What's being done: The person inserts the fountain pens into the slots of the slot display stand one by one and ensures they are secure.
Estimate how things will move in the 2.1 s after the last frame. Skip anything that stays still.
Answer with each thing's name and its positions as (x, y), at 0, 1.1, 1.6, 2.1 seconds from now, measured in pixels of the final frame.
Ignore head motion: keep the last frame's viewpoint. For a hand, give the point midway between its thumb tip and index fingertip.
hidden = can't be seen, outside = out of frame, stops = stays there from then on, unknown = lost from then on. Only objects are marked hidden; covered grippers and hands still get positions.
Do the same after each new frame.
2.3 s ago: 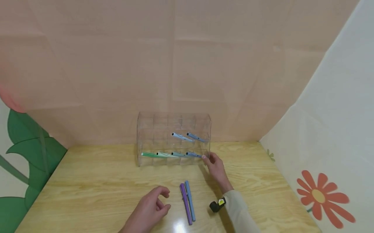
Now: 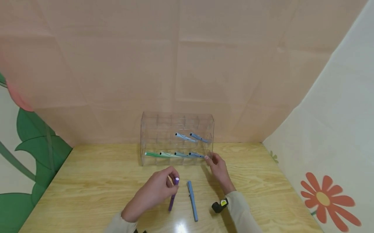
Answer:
purple fountain pen: (174, 195) (160, 152) (156, 135) (161, 132)
left hand: (186, 186) (162, 150) (158, 133) (164, 131)

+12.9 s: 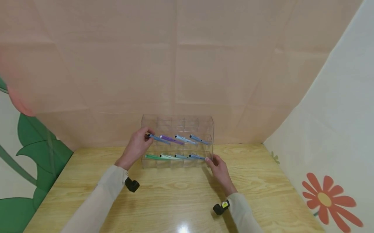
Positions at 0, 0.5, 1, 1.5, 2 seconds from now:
left hand: (161, 137) (158, 139) (159, 137) (155, 135) (143, 149)

